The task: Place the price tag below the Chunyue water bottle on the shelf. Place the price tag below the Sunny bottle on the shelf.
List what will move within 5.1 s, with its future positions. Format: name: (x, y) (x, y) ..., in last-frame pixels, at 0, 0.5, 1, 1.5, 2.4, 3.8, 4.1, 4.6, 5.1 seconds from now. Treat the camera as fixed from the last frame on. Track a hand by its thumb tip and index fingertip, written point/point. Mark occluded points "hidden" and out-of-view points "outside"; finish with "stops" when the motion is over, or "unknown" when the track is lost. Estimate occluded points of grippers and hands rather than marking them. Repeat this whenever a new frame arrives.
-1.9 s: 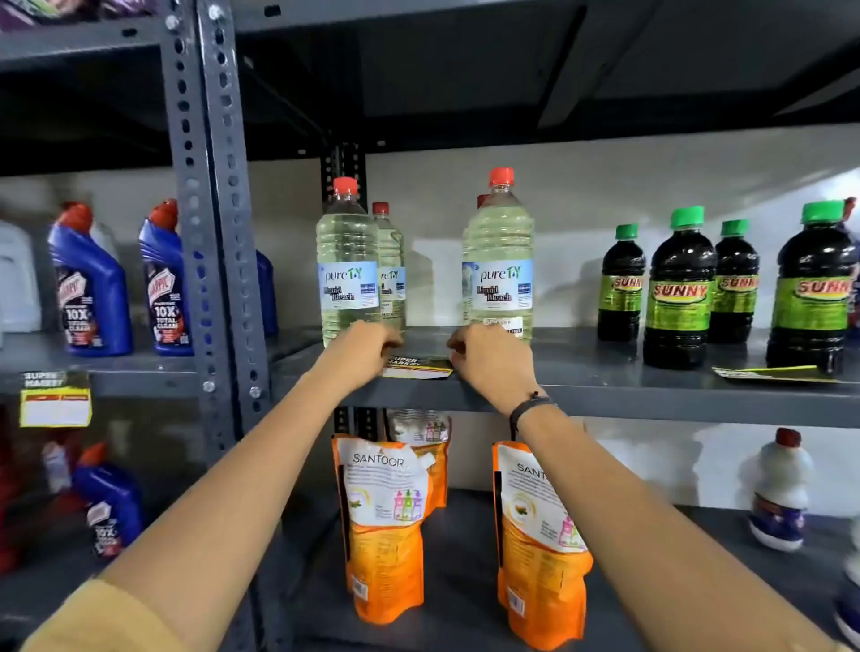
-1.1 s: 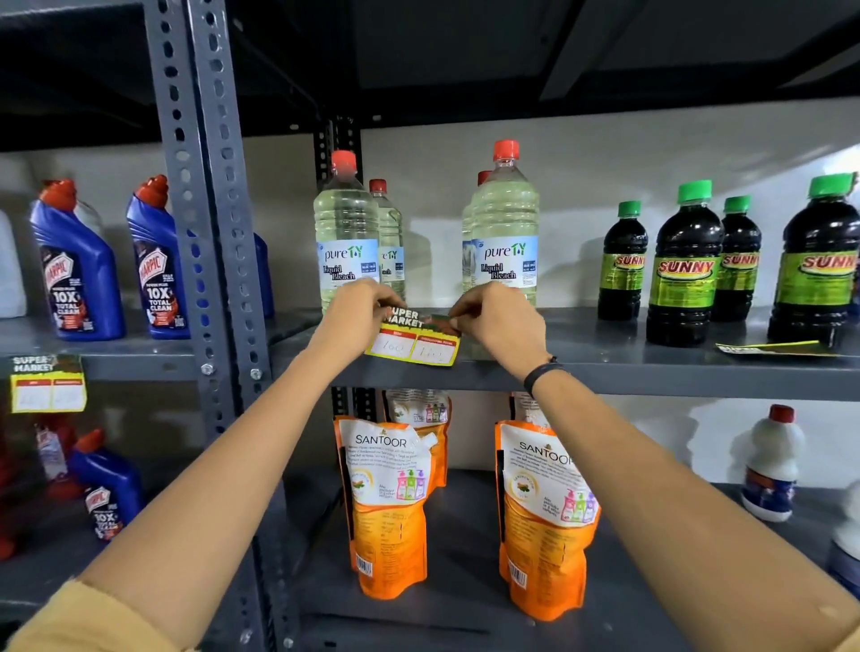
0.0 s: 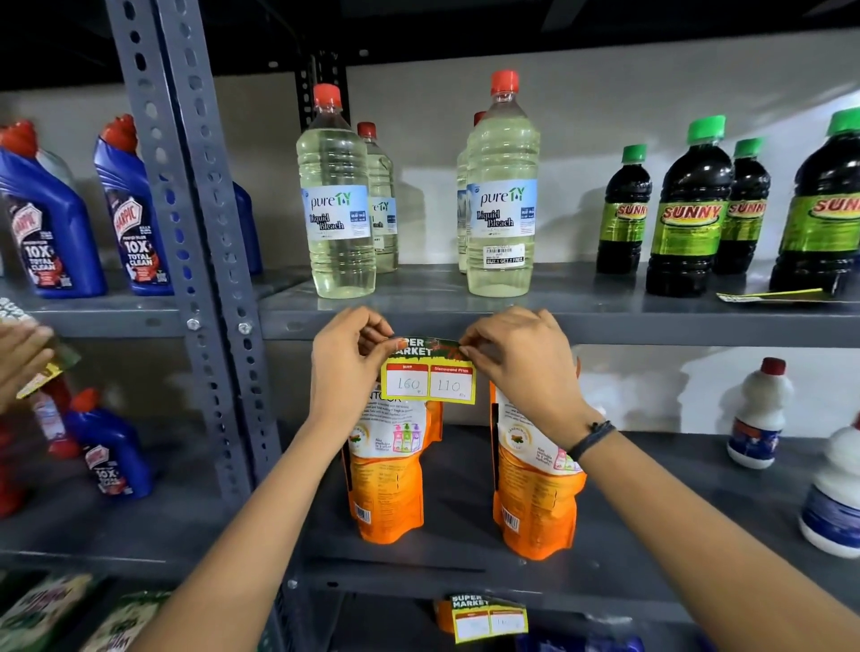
yellow price tag marked 160/110: (429, 371) (430, 357) (435, 347) (439, 348) stops
yellow price tag marked 150/75: (777, 297) (777, 297) (777, 297) (777, 297) (777, 297) (801, 285) (854, 280) (839, 378) (813, 380)
left hand: (400, 341)/(389, 333) (400, 325)/(388, 322) (408, 313)/(402, 309) (434, 307)/(423, 308) (686, 263)/(675, 266) (734, 253)/(738, 257) (785, 245)/(777, 244) (795, 340)/(793, 338) (771, 347)/(766, 349)
right hand: (466, 349)/(468, 343) (467, 328)/(467, 324) (471, 317)/(470, 310) (472, 316)/(472, 310) (783, 259)/(781, 254) (841, 248)/outside outside outside outside

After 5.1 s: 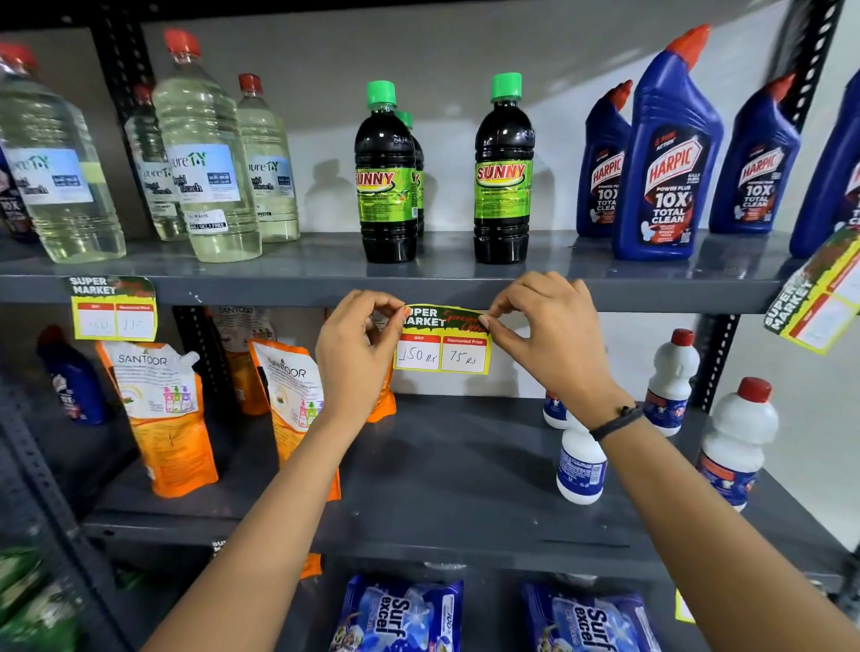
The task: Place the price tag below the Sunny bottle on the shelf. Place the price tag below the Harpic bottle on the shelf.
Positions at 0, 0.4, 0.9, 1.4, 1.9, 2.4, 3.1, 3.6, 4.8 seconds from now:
yellow price tag marked 150/75: (442, 339) (443, 337) (447, 313) (456, 315) (478, 315) (450, 315) stops
yellow price tag marked 120/90: (818, 292) (818, 292) (818, 292) (818, 292) (818, 292) (828, 296) (839, 302) (841, 294) (822, 353)
left hand: (401, 308)/(397, 309) (401, 307)/(398, 308) (402, 281)/(399, 285) (457, 273)/(444, 277) (475, 266)/(467, 256) (732, 301)/(715, 302) (774, 314)/(780, 327) (780, 294)/(799, 305) (758, 320)/(742, 325)
right hand: (485, 316)/(498, 315) (485, 314)/(498, 315) (489, 287)/(502, 290) (489, 287)/(499, 283) (515, 272)/(521, 259) (779, 228)/(778, 223) (816, 229)/(799, 223) (804, 236)/(794, 243) (848, 320)/(854, 319)

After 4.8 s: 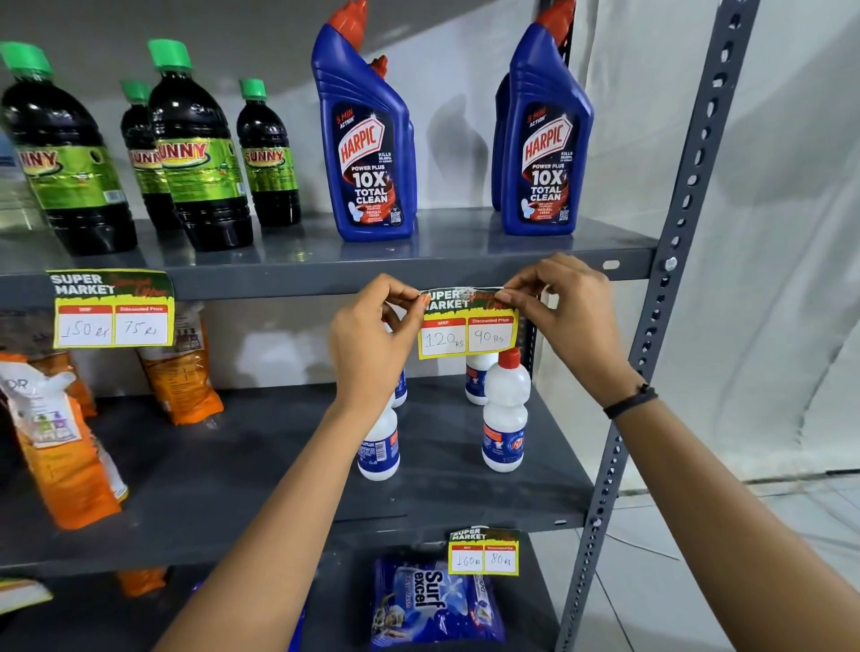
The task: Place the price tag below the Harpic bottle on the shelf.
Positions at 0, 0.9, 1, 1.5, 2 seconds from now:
yellow price tag marked 120/90: (468, 323) (468, 310) (468, 300) (468, 293) (471, 293)
left hand: (421, 295)/(411, 300) (420, 282)/(414, 291) (422, 272)/(415, 282) (439, 264)/(423, 256) (458, 251)/(444, 255)
right hand: (502, 290)/(509, 288) (502, 275)/(509, 277) (504, 266)/(509, 268) (499, 256)/(509, 255) (498, 258)/(510, 255)

